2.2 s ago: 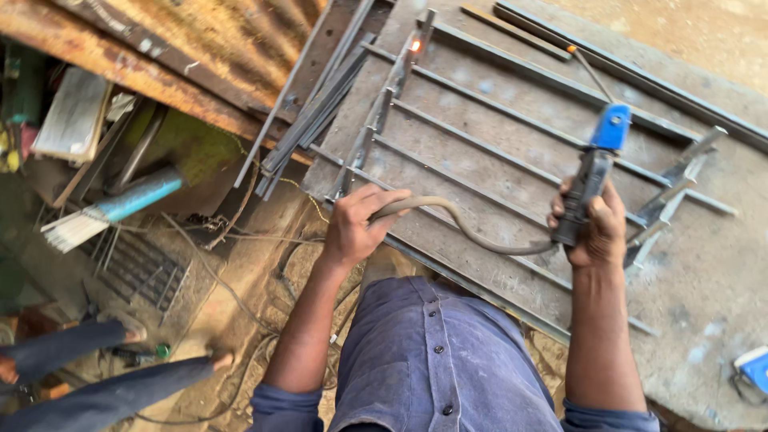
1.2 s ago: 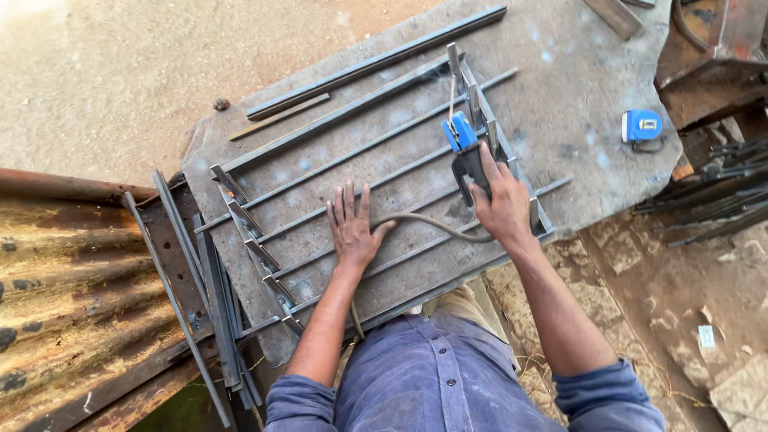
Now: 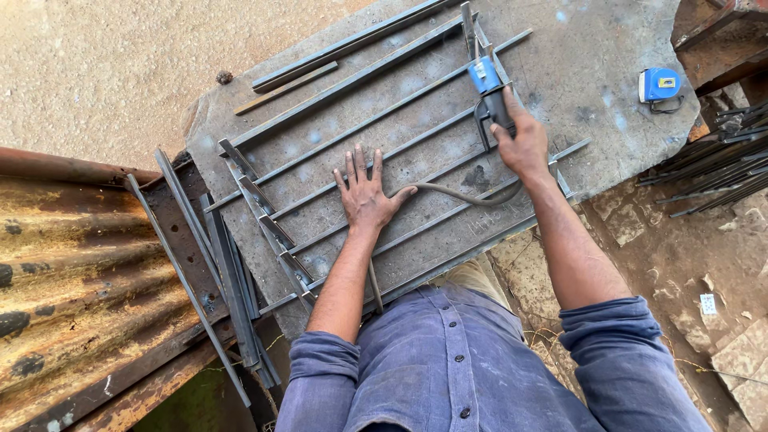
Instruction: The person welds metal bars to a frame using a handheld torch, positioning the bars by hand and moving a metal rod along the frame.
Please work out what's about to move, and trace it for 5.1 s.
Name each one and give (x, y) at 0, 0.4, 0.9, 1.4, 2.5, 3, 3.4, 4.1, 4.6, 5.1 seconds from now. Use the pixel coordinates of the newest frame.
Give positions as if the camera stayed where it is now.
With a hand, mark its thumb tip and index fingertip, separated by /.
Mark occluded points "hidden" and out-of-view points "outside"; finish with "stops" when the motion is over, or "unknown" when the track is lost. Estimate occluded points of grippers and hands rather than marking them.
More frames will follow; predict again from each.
blue and black welding electrode holder: (492, 100) (497, 96) (500, 104) (494, 101) (491, 102) (496, 94) (524, 146) (503, 146) stops
right hand: (494, 129)/(510, 88) (497, 124)/(513, 85) (502, 132)/(515, 92) (496, 131)/(507, 92) (490, 131)/(503, 93) (497, 127)/(514, 85) (522, 169)/(545, 131) (501, 178)/(517, 138) stops

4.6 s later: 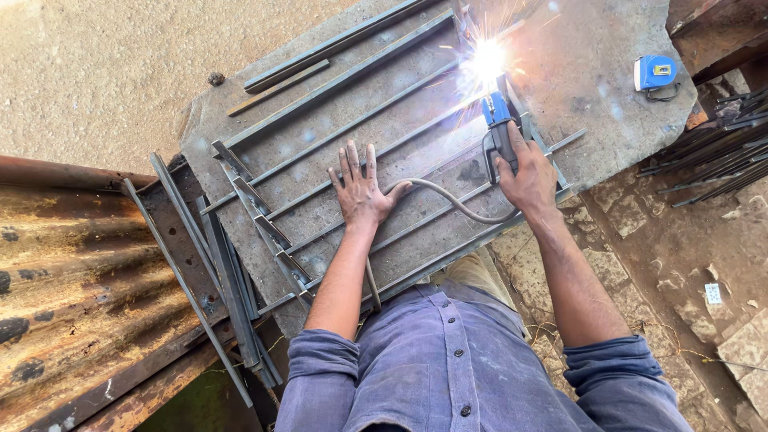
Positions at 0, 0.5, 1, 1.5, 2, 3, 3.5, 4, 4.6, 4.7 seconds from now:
blue and black welding electrode holder: (499, 130) (499, 128) (498, 127) (497, 127) (490, 135) (508, 166) (509, 161) stops
right hand: (499, 161)/(514, 121) (497, 163)/(512, 121) (498, 160)/(513, 120) (496, 159)/(511, 120) (494, 169)/(508, 129) (501, 196)/(524, 160) (502, 192)/(524, 155) stops

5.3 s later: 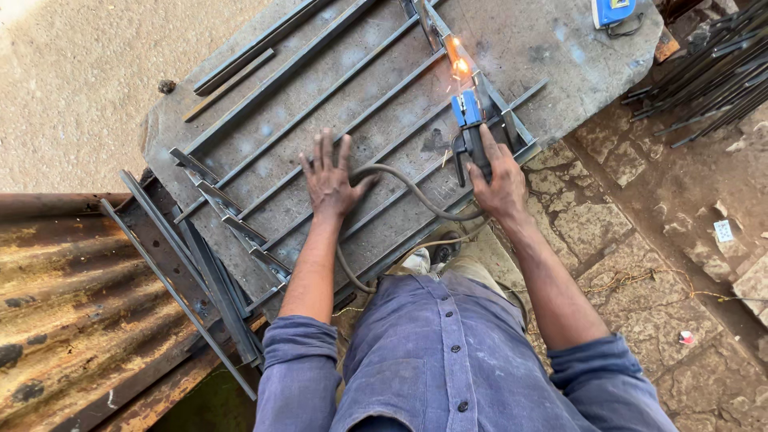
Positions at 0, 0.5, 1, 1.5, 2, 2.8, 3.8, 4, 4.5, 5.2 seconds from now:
blue and black welding electrode holder: (472, 132) (492, 174) (499, 163) (498, 158) (497, 158) (495, 157) (495, 160) (499, 190) (510, 195) (508, 190)
grey welding cable: (406, 181) (425, 205) (428, 210) (429, 209) (428, 208) (428, 207) (428, 209) (427, 218) (423, 221) (419, 219)
left hand: (379, 181)/(344, 135) (397, 202)/(381, 163) (396, 208)/(359, 158) (396, 206)/(357, 158) (394, 206)/(355, 157) (397, 201)/(356, 156) (395, 204)/(355, 157) (398, 201)/(355, 157) (389, 211)/(359, 157) (390, 211)/(358, 158)
right hand: (471, 168)/(487, 125) (494, 208)/(509, 165) (501, 198)/(515, 156) (497, 193)/(511, 151) (495, 192)/(509, 149) (495, 190)/(507, 149) (497, 194)/(510, 153) (496, 223)/(517, 185) (503, 226)/(528, 191) (501, 220)/(524, 185)

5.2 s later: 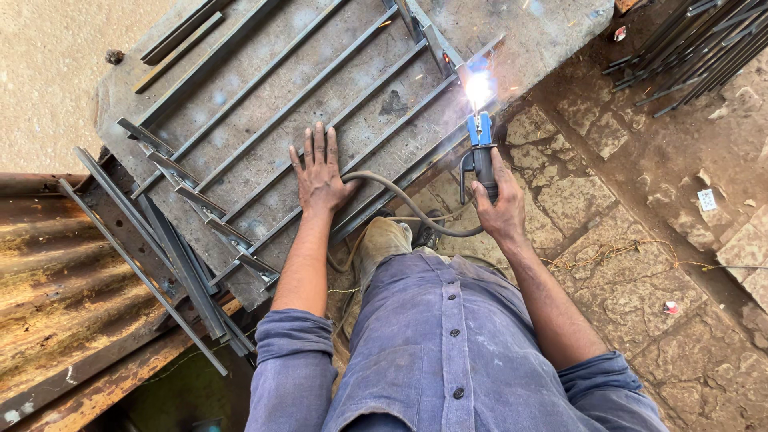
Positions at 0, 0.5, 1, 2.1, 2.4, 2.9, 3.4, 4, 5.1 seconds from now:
blue and black welding electrode holder: (481, 152) (482, 150) (481, 149) (498, 157) (493, 157) (489, 157) (502, 150) (673, 34) outside
grey welding cable: (391, 186) (390, 184) (390, 184) (396, 188) (395, 189) (394, 188) (395, 187) (443, 161) (481, 53)
left hand: (365, 182)/(328, 126) (364, 182)/(327, 125) (361, 181)/(326, 124) (363, 182)/(327, 125) (366, 182)/(328, 126) (355, 187)/(326, 125) (359, 180)/(325, 126) (370, 183)/(347, 156) (453, 104)/(448, 126)
right hand: (475, 184)/(497, 146) (477, 183)/(499, 144) (476, 183)/(498, 144) (485, 189)/(514, 153) (483, 190)/(509, 155) (480, 191)/(505, 154) (489, 183)/(519, 149) (660, 63)/(679, 32) outside

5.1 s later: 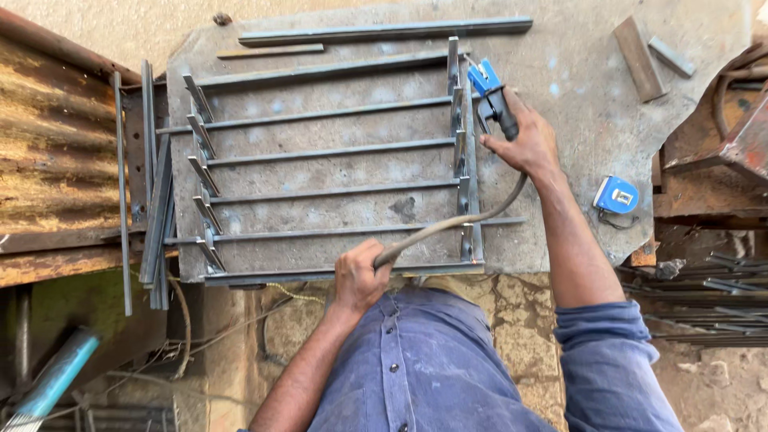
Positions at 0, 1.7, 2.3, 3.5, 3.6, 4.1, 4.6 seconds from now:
blue and black welding electrode holder: (494, 98) (552, 222) (402, 255) (409, 242) stops
grey welding cable: (450, 223) (361, 201) (314, 177) (343, 171) stops
left hand: (394, 250)/(381, 262) (296, 235)/(311, 241) (289, 195)/(290, 200) (338, 205)/(338, 196) stops
right hand: (484, 139)/(511, 86) (577, 237)/(579, 207) (372, 250)/(386, 248) (394, 231)/(397, 239) (394, 231)/(397, 238) (395, 231)/(397, 238) (386, 231)/(392, 237)

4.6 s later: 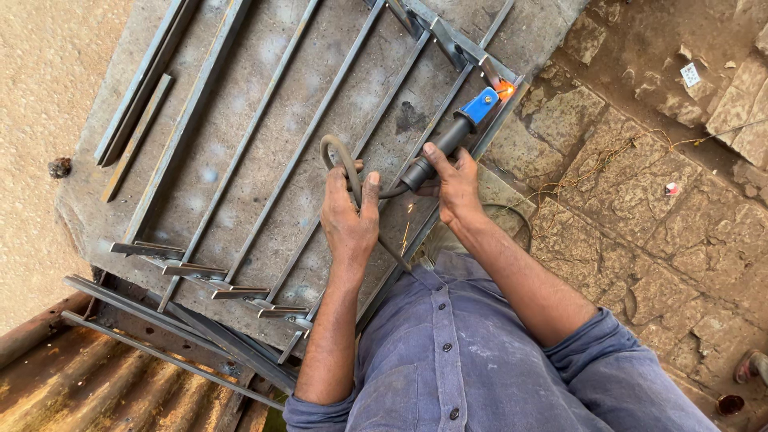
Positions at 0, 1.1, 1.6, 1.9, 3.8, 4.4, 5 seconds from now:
blue and black welding electrode holder: (452, 136) (458, 133) (458, 133) (457, 129) hidden outside outside
grey welding cable: (330, 140) (331, 140) (331, 139) (330, 139) outside outside outside
left hand: (375, 175)/(357, 167) (377, 176)/(357, 167) (375, 175)/(357, 167) (375, 176)/(355, 167) (363, 222)/(358, 214) (445, 197)/(429, 194) (434, 176)/(391, 180)
right hand: (427, 146)/(432, 145) (436, 140)/(440, 143) (434, 140)/(438, 143) (434, 140)/(440, 140) outside outside outside

